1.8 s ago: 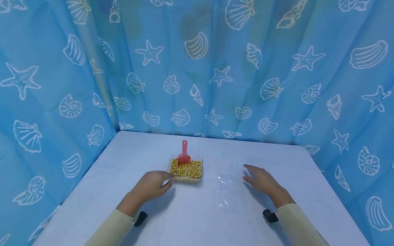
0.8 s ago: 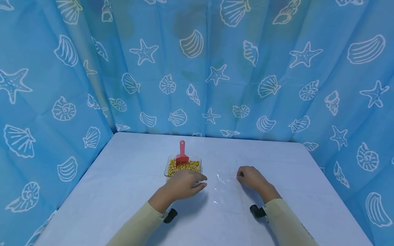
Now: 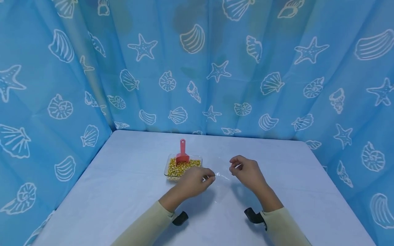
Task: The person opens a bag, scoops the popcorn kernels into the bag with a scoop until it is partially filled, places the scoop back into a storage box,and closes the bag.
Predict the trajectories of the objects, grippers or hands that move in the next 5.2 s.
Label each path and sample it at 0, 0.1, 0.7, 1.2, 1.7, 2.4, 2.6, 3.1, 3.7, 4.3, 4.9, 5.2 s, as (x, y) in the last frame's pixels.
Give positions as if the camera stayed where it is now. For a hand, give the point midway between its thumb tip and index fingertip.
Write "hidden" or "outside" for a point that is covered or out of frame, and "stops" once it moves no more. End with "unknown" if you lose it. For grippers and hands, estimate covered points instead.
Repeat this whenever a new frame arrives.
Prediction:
clear plastic bag: (224, 183) (223, 183) (216, 187) (214, 189) (214, 184) (215, 183) (215, 180) (215, 181) (216, 181) (217, 180) stops
right hand: (231, 164) (229, 165) (219, 175) (217, 179) (216, 176) stops

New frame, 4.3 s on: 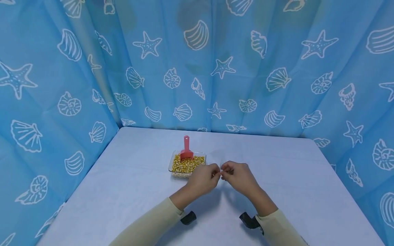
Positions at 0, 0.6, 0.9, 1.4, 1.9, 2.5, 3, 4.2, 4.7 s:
left hand: (222, 172) (220, 172) (219, 172) (218, 173) (221, 166) (219, 165) (220, 167) (220, 167) (219, 161)

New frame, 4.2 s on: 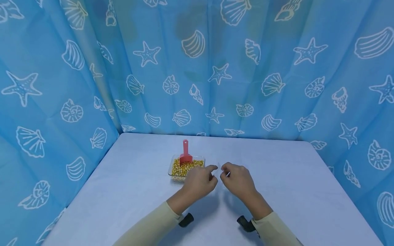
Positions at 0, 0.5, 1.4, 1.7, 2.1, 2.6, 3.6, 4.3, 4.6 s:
left hand: (218, 170) (217, 164) (225, 172) (224, 172) (222, 173) (221, 172) (218, 169) (190, 143) (184, 142)
right hand: (225, 170) (226, 170) (227, 166) (225, 165) (225, 166) (218, 167) (215, 167) (215, 163) (215, 163)

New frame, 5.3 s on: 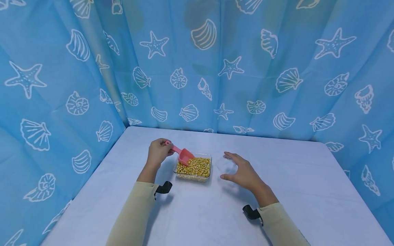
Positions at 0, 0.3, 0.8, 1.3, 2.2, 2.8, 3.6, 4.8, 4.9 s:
pink plastic scoop: (183, 155) (184, 155) (186, 156) (186, 154) (199, 153) (202, 155) stops
left hand: (176, 142) (175, 143) (175, 146) (174, 145) (186, 143) (189, 143) stops

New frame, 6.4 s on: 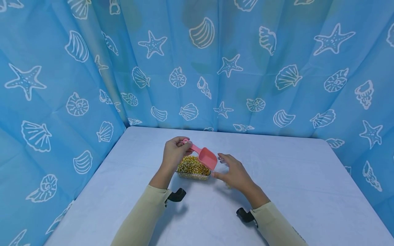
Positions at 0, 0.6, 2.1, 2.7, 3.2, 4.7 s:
pink plastic scoop: (205, 156) (180, 154) (190, 161) (188, 159) (189, 156) (202, 150)
left hand: (193, 140) (172, 137) (182, 148) (179, 148) (179, 146) (188, 140)

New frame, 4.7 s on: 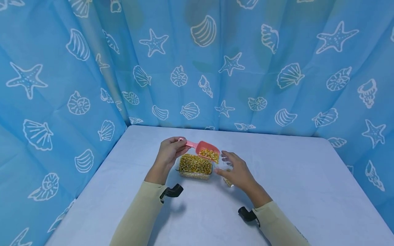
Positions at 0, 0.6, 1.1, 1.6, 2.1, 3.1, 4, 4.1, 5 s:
pink plastic scoop: (204, 149) (207, 151) (208, 152) (209, 153) (209, 153) (209, 154) (208, 153) (204, 149) (188, 154)
left hand: (189, 139) (192, 140) (194, 141) (194, 140) (194, 140) (196, 140) (196, 138) (191, 137) (179, 141)

